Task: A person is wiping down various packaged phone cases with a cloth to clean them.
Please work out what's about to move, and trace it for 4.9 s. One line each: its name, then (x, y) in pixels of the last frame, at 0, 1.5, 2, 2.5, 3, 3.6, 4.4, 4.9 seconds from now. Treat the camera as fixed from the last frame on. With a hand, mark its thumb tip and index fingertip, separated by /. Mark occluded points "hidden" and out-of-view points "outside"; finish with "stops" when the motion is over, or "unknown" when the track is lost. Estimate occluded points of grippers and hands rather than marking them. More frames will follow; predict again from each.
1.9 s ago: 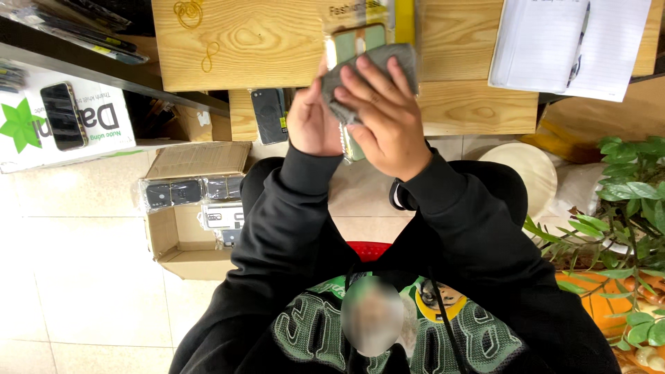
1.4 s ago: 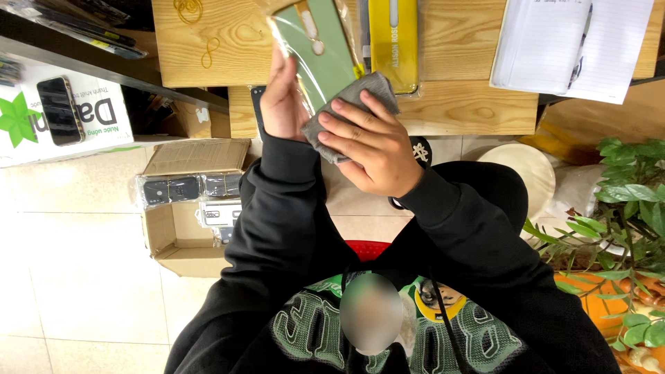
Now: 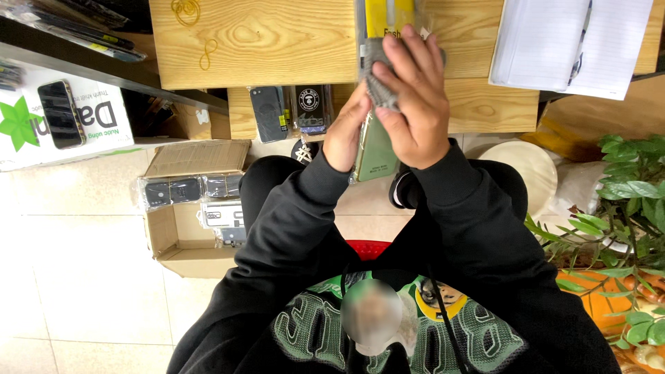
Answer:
green phone case in clear plastic packaging: (387, 116) (282, 62) (343, 71) (347, 80) (338, 74) (359, 81) (359, 83) (332, 65)
gray cleaning cloth: (397, 71) (370, 112) (423, 77) (417, 82) (387, 99) (427, 69) (409, 66) (421, 63)
left hand: (367, 95)/(381, 65) (252, 71)/(268, 36) (366, 94)/(365, 77) (373, 101)/(359, 76) (363, 93)/(352, 72) (380, 101)/(380, 92) (380, 107)/(383, 89) (344, 101)/(338, 64)
right hand: (379, 99)/(377, 64) (376, 109)/(372, 98) (421, 80)/(416, 66) (422, 81)/(417, 68) (401, 88)/(389, 83) (433, 60)/(422, 60) (403, 83)/(409, 53) (425, 64)/(416, 66)

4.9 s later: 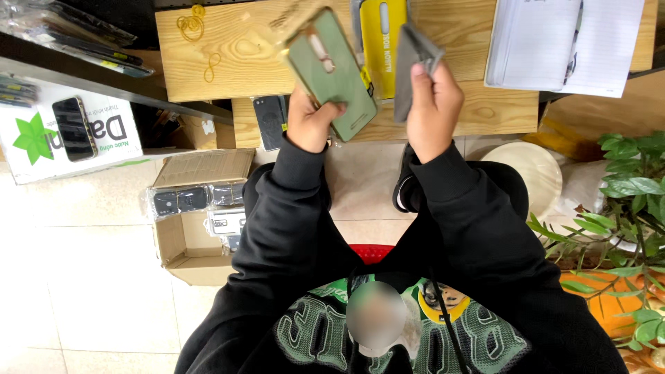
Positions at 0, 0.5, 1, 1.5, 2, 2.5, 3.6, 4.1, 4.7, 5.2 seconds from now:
green phone case in clear plastic packaging: (328, 73) (376, 115) (381, 121) (363, 130) (389, 110) (336, 72) (376, 101) (373, 109) (347, 103) (324, 95)
gray cleaning cloth: (414, 68) (382, 76) (394, 60) (365, 84) (399, 62) (345, 112) (408, 97) (436, 70) (365, 128) (409, 139)
left hand: (342, 107)/(334, 71) (377, 136)/(381, 72) (384, 138)/(381, 63) (323, 101)/(342, 47) (368, 102)/(380, 74) (311, 91)/(305, 45) (373, 97)/(357, 52) (366, 95)/(370, 71) (333, 83)/(355, 80) (313, 73)/(323, 62)
right hand: (418, 68)/(409, 71) (381, 89)/(381, 65) (403, 75)/(397, 57) (355, 111)/(342, 91) (379, 88)/(375, 65) (335, 150)/(319, 133) (407, 89)/(401, 73) (443, 75)/(446, 52) (371, 151)/(356, 135) (428, 120)/(428, 141)

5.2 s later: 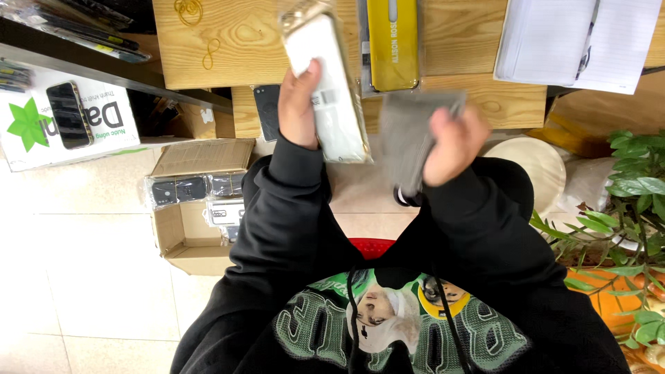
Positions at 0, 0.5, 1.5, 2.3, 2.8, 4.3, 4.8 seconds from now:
green phone case in clear plastic packaging: (328, 87) (350, 96) (324, 63) (331, 54) (386, 95) (370, 77) (394, 99)
gray cleaning cloth: (416, 135) (386, 100) (394, 90) (344, 129) (396, 63) (380, 78) (451, 42)
left hand: (317, 65)/(328, 53) (345, 72)/(353, 57) (309, 64)/(308, 44) (253, 66)/(296, 14) (338, 95)/(380, 53) (352, 82)/(347, 38) (374, 102)/(381, 58)
right hand: (436, 116)/(435, 138) (388, 107)/(382, 78) (405, 90)/(398, 89) (327, 150)/(314, 130) (383, 75)/(388, 50) (377, 88)/(373, 68) (456, 32)/(452, 9)

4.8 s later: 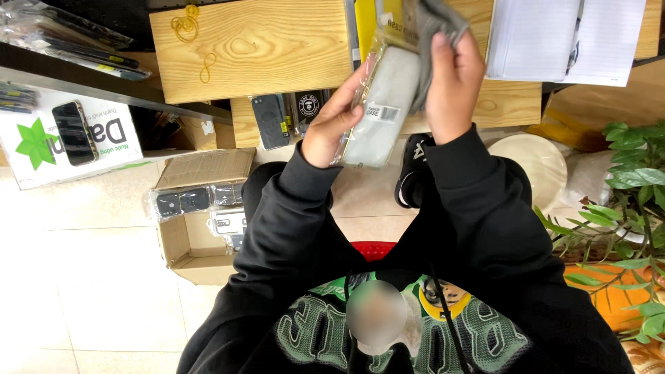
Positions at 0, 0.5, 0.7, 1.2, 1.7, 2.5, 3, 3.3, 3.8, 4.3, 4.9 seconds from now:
green phone case in clear plastic packaging: (382, 102) (322, 66) (328, 67) (370, 93) (389, 125) (379, 114) (373, 107) (362, 111) (366, 136) (364, 125) (361, 109)
gray cleaning cloth: (434, 44) (335, 115) (335, 107) (375, 70) (404, 58) (367, 89) (404, 65) (440, 57) (373, 90) (370, 109) (424, 67)
left hand: (362, 105)/(367, 62) (284, 71)/(285, 31) (254, 79)/(295, 28) (339, 115)/(357, 66) (393, 138)/(393, 85) (371, 112)/(373, 113) (378, 113)/(382, 80) (365, 102)/(361, 62) (362, 114)/(375, 97) (371, 123)/(369, 117) (359, 104)/(347, 53)
right hand: (437, 33)/(433, 12) (322, 148)/(308, 139) (318, 146)/(306, 125) (352, 106)/(349, 81) (398, 81)/(392, 61) (354, 127)/(344, 104) (416, 61)/(403, 59) (469, 39)/(455, 33) (357, 107)/(346, 97) (346, 145)/(327, 126) (433, 65)/(426, 73)

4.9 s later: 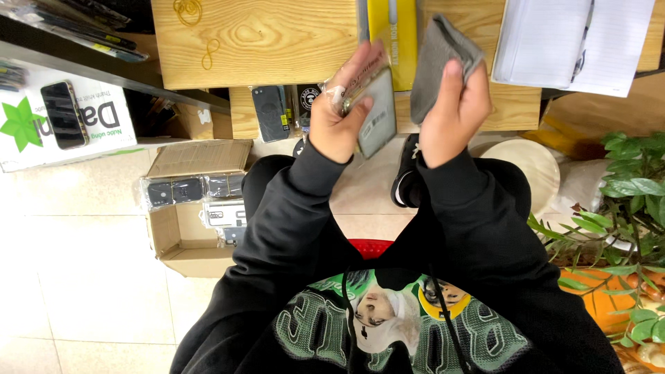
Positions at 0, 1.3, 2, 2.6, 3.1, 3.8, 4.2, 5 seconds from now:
green phone case in clear plastic packaging: (374, 106) (388, 135) (378, 157) (373, 135) (368, 135) (381, 99) (394, 83) (359, 57)
gray cleaning cloth: (442, 68) (413, 71) (389, 99) (422, 69) (370, 90) (387, 68) (401, 68) (360, 116)
left hand: (372, 101)/(365, 48) (375, 121)/(384, 57) (364, 130)/(373, 59) (352, 120)/(355, 46) (331, 68)/(364, 51) (322, 77)/(355, 54) (374, 104)/(386, 57) (316, 79)/(322, 28)
right hand: (452, 66)/(443, 73) (420, 89)/(416, 63) (367, 133)/(348, 116) (433, 56)/(422, 43) (347, 109)/(335, 87) (379, 88)/(373, 68) (387, 84)/(388, 61) (331, 132)/(321, 120)

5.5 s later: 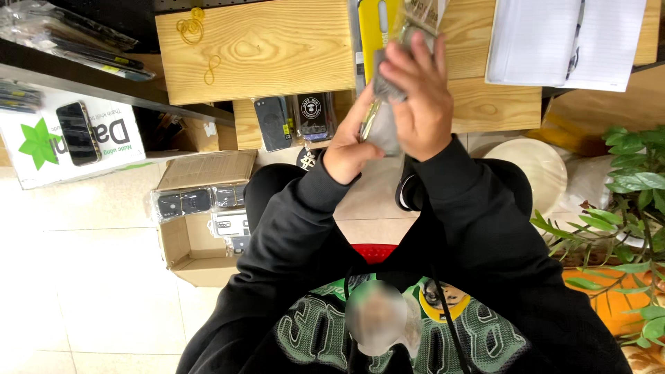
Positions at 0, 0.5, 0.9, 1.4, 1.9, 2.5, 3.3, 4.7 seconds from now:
green phone case in clear plastic packaging: (393, 93) (406, 91) (343, 56) (399, 89) (305, 64) (325, 76) (305, 72) (364, 94)
gray cleaning cloth: (400, 69) (467, 38) (361, 110) (467, 38) (414, 63) (358, 106) (367, 83) (366, 98)
left hand: (382, 154)/(376, 81) (373, 151)/(384, 71) (329, 101)/(312, 46) (364, 132)/(370, 62) (309, 77)/(310, 56) (323, 71)/(326, 62) (328, 76)/(326, 82) (321, 97)/(362, 71)
right hand: (390, 82)/(384, 64) (483, 22)/(472, 37) (372, 114)/(369, 102) (468, 37)/(469, 20) (429, 55)/(423, 50) (357, 119)/(347, 110) (372, 91)/(369, 78) (348, 126)/(336, 99)

